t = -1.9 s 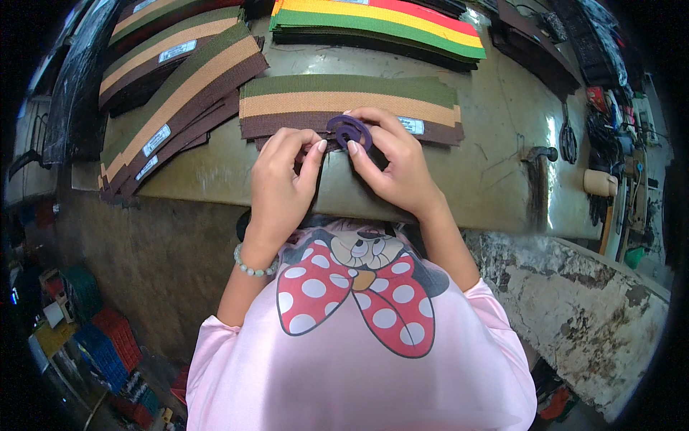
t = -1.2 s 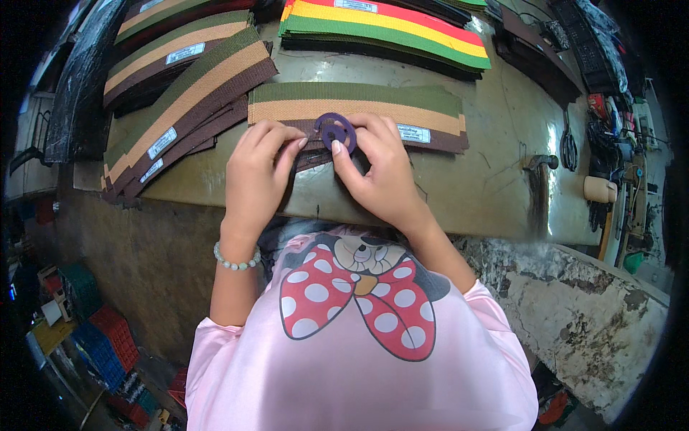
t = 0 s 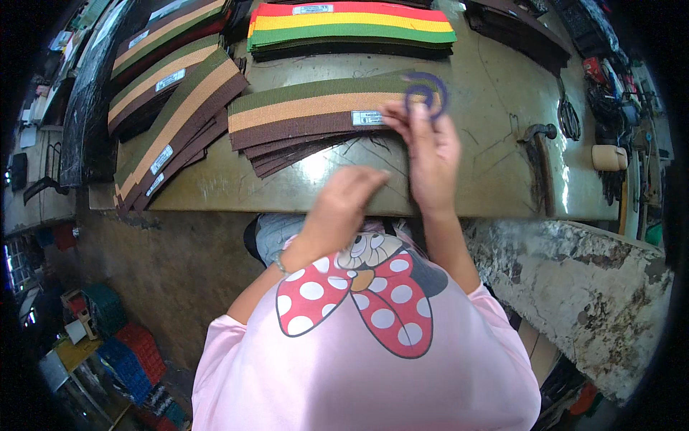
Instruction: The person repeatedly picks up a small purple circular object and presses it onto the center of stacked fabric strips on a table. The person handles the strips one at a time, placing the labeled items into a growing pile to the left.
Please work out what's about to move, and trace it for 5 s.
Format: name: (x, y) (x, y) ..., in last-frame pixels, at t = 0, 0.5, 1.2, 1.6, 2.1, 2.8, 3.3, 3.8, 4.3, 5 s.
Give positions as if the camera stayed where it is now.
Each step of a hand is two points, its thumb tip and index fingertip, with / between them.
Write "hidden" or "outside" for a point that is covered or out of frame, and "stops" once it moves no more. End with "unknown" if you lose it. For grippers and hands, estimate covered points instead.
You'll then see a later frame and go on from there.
purple spiral incense coil: (425, 96) (370, 198) (544, 127) (497, 96) (359, 114) (361, 100) (448, 73) (400, 90) (517, 122) (555, 146)
green, tan and brown fabric strip: (328, 108) (342, 104) (338, 129) (329, 127) (327, 131) (329, 128) (334, 124) (337, 129) (335, 127) (342, 126)
left hand: (362, 185)/(378, 172) (294, 137)/(293, 120) (275, 112)/(279, 102) (353, 133)/(335, 113) (330, 119)/(322, 114) (327, 101)/(319, 101) (352, 110)/(347, 107) (344, 164)/(348, 143) (336, 154)/(335, 128) (465, 173)/(463, 124)
right hand: (419, 111)/(397, 103) (387, 201)/(381, 181) (537, 129)/(537, 142) (482, 111)/(478, 117) (362, 122)/(366, 117) (362, 110)/(368, 111) (441, 77)/(428, 74) (421, 101)/(412, 103) (507, 125)/(503, 124) (556, 150)/(551, 140)

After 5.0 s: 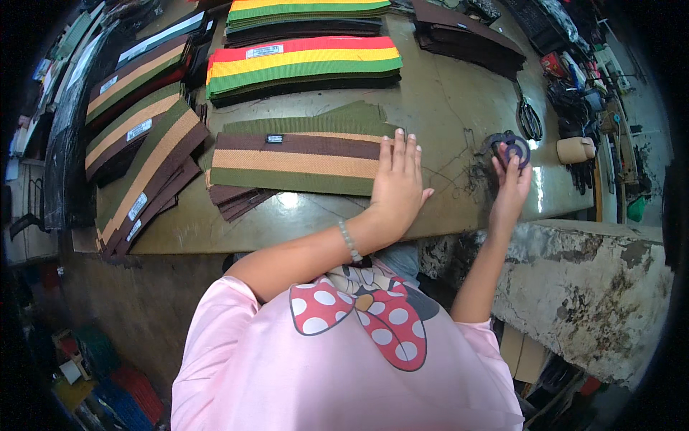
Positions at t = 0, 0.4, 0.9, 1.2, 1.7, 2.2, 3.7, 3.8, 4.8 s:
purple spiral incense coil: (514, 152) (431, 138) (418, 125) (501, 144) (499, 130) (279, 115) (431, 183) (451, 180) (294, 146)
green, tan and brown fabric strip: (301, 162) (288, 157) (286, 157) (300, 150) (306, 147) (298, 150) (303, 133) (297, 128) (155, 182)
left hand: (425, 192)/(418, 146) (313, 178)/(313, 114) (320, 177)/(309, 118) (339, 176)/(341, 114) (258, 160)/(256, 154) (256, 135)/(251, 135) (251, 156)/(270, 133) (238, 152)/(259, 125) (265, 175)/(261, 172)
right hand: (515, 155)/(510, 146) (437, 141)/(425, 136) (420, 126)/(412, 129) (512, 141)/(505, 145) (505, 131)/(510, 128) (280, 119)/(286, 120) (433, 184)/(425, 181) (452, 182)/(444, 178) (296, 153)/(300, 151)

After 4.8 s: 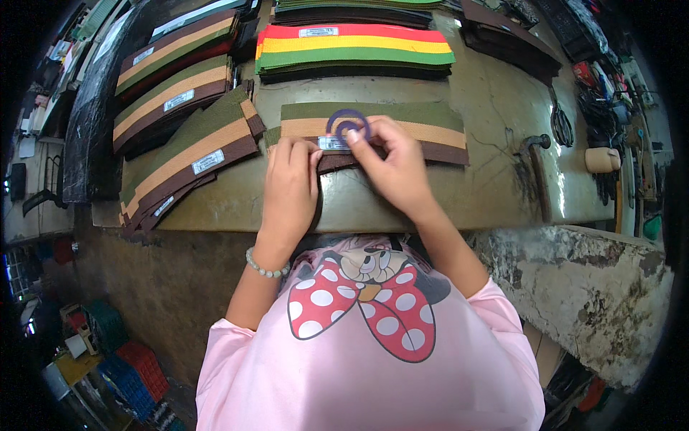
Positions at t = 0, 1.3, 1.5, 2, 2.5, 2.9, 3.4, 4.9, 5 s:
purple spiral incense coil: (348, 128) (442, 109) (470, 126) (432, 152) (429, 159) (439, 148) (552, 158) (333, 118) (332, 118)
green, tan and brown fabric strip: (374, 130) (376, 127) (376, 127) (379, 132) (378, 132) (377, 130) (372, 148) (362, 154) (361, 155)
left hand: (314, 155)/(309, 152) (369, 178)/(374, 169) (411, 196)/(422, 180) (397, 176)/(402, 168) (401, 184)/(396, 179) (354, 153)/(354, 139) (338, 127)/(338, 118) (309, 142)/(303, 131) (307, 142)/(303, 133)
right hand: (351, 135)/(353, 134) (433, 118)/(428, 122) (469, 130)/(464, 132) (435, 161)/(436, 155) (434, 164)/(436, 158) (443, 154)/(441, 140) (538, 166)/(536, 149) (337, 121)/(336, 127) (337, 121)/(337, 128)

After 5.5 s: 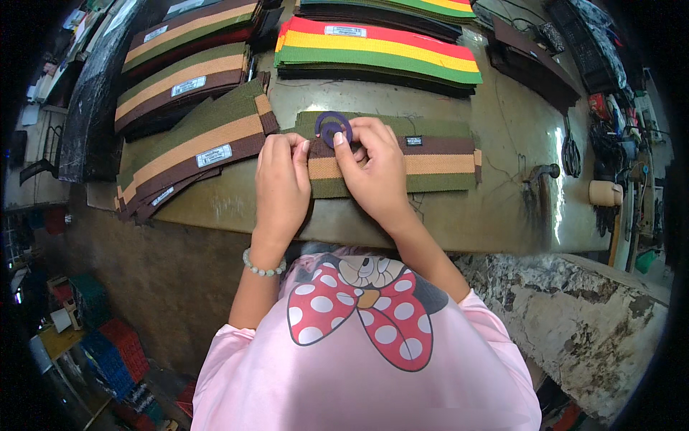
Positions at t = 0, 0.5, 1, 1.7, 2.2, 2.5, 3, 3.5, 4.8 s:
purple spiral incense coil: (334, 129) (329, 144) (515, 153) (497, 189) (529, 189) (518, 184) (425, 172) (424, 163) (423, 150)
green, tan and brown fabric strip: (382, 165) (380, 164) (376, 165) (80, 199) (182, 148) (194, 158) stops
left hand: (304, 146)/(297, 146) (301, 149)/(296, 148) (379, 195)/(402, 173) (36, 229)/(27, 182) (144, 146)/(139, 130) (316, 138)/(312, 113) (393, 168)/(388, 164) (385, 147)/(379, 141) (400, 160)/(393, 160)
right hand: (338, 139)/(343, 139) (336, 152)/(342, 146) (508, 162)/(500, 153) (502, 194)/(501, 185) (528, 197)/(520, 192) (514, 189)/(511, 188) (419, 185)/(439, 152) (417, 176)/(439, 148) (419, 158)/(440, 134)

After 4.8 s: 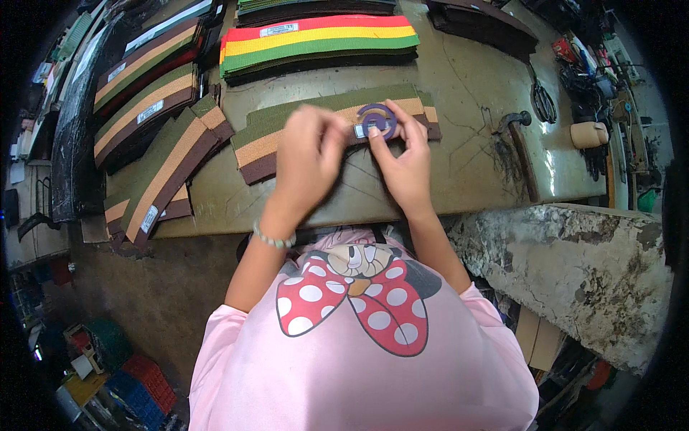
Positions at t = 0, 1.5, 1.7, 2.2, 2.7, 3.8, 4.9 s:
purple spiral incense coil: (376, 122) (325, 156) (323, 160) (406, 114) (496, 124) (316, 123) (346, 105)
green, tan and brown fabric strip: (328, 129) (331, 130) (331, 129) (329, 125) (355, 133) (346, 154) (341, 151)
left hand: (350, 135)/(344, 137) (298, 181)/(288, 174) (293, 178)/(289, 170) (298, 167)/(293, 152) (268, 129)/(275, 118) (286, 136)/(279, 132) (303, 135)/(296, 126)
right hand: (373, 130)/(390, 103) (327, 167)/(324, 136) (324, 171)/(318, 143) (400, 120)/(414, 97) (495, 125)/(508, 113) (316, 130)/(323, 102) (342, 114)/(350, 86)

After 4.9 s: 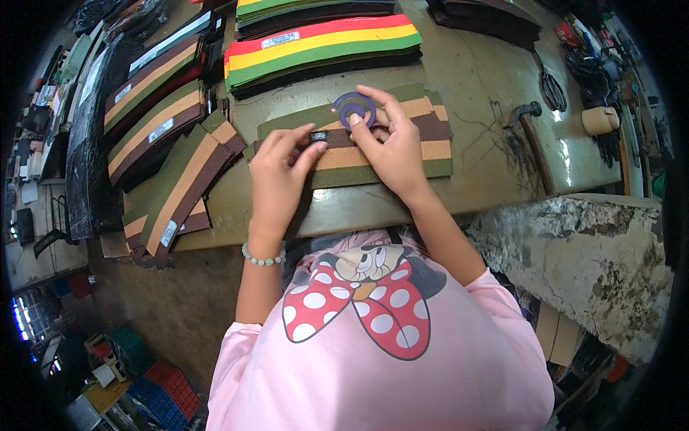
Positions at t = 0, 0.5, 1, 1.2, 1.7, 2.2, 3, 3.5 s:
purple spiral incense coil: (354, 111) (339, 131) (408, 121) (390, 127) (394, 125) (384, 144) (540, 167) (330, 194)
green, tan and brown fabric strip: (353, 156) (354, 155) (351, 157) (351, 155) (349, 155) (349, 159) (350, 159) (196, 117)
left hand: (314, 143)/(307, 134) (304, 133)/(299, 136) (364, 138)/(358, 128) (362, 129)/(353, 126) (359, 141)/(349, 135) (354, 148)/(346, 148) (401, 201)/(433, 169) (149, 152)/(148, 126)
right hand: (351, 120)/(356, 91) (344, 136)/(344, 105) (407, 128)/(413, 100) (388, 135)/(397, 105) (390, 131)/(396, 104) (386, 156)/(385, 123) (538, 164)/(547, 154) (339, 203)/(334, 187)

